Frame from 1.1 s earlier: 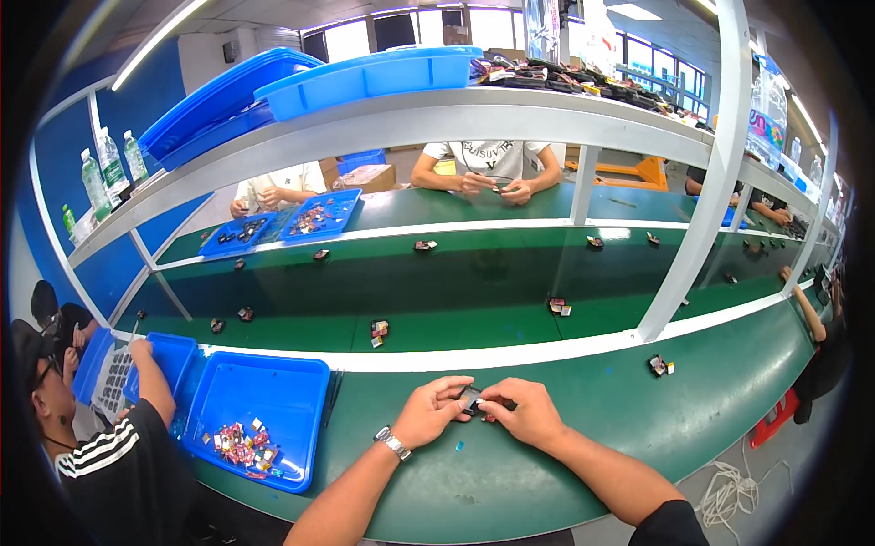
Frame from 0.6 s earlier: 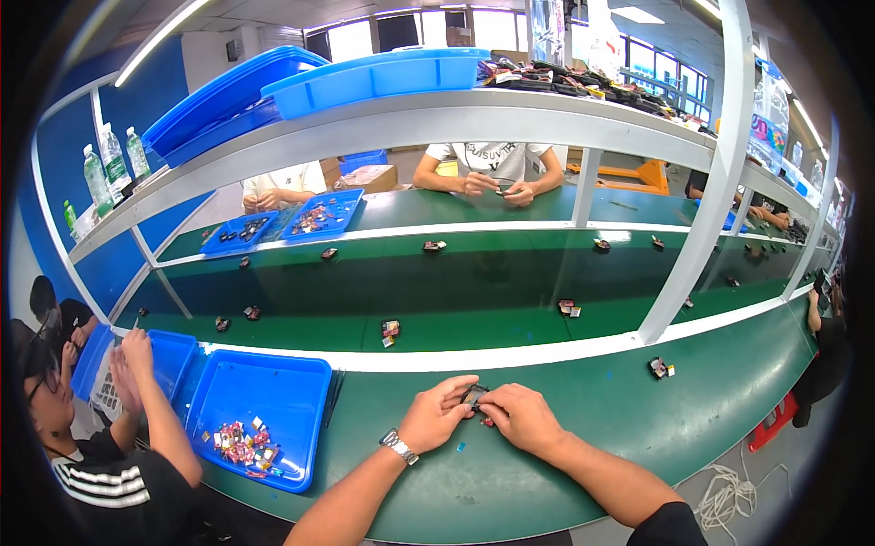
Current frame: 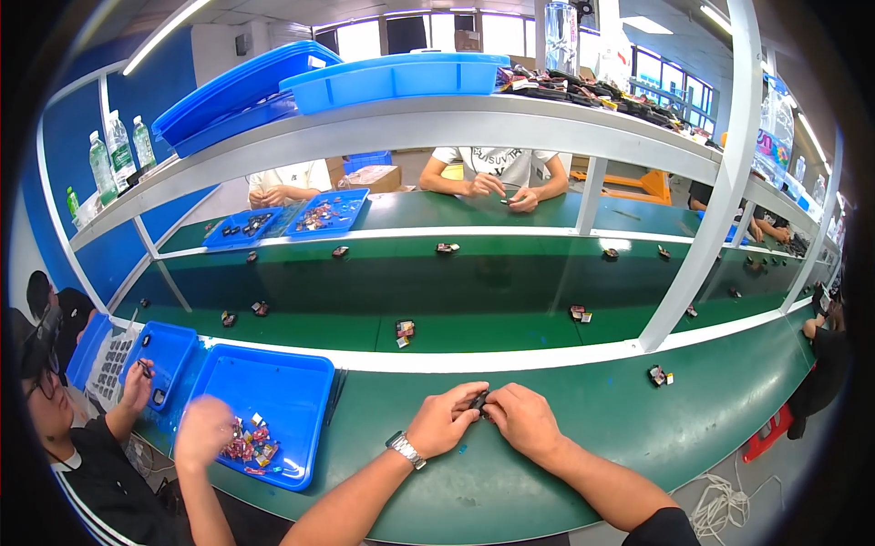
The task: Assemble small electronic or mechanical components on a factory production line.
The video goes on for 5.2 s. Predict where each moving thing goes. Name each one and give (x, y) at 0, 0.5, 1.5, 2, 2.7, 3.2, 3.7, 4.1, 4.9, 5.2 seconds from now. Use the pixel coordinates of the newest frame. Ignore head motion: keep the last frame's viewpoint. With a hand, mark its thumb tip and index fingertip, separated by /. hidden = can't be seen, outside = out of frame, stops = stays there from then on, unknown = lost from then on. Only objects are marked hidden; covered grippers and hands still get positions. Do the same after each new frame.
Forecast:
small black electronic housing with wired components: (480, 403) (477, 402) (458, 399) (464, 397) (471, 401) (471, 402) (469, 402) (471, 405) (472, 412) (468, 402)
left hand: (474, 412)/(483, 385) (469, 410)/(480, 387) (463, 402)/(458, 376) (461, 401)/(462, 377) (463, 401)/(465, 393) (465, 405)/(467, 399) (461, 403)/(463, 395) (463, 401)/(463, 393) (461, 406)/(468, 395) (457, 404)/(462, 389)
right hand: (489, 410)/(492, 404) (489, 406)/(496, 396) (477, 419)/(476, 389) (480, 413)/(477, 400) (485, 403)/(479, 395) (482, 403)/(475, 398) (479, 409)/(476, 397) (484, 409)/(483, 393) (479, 411)/(479, 404) (475, 410)/(476, 403)

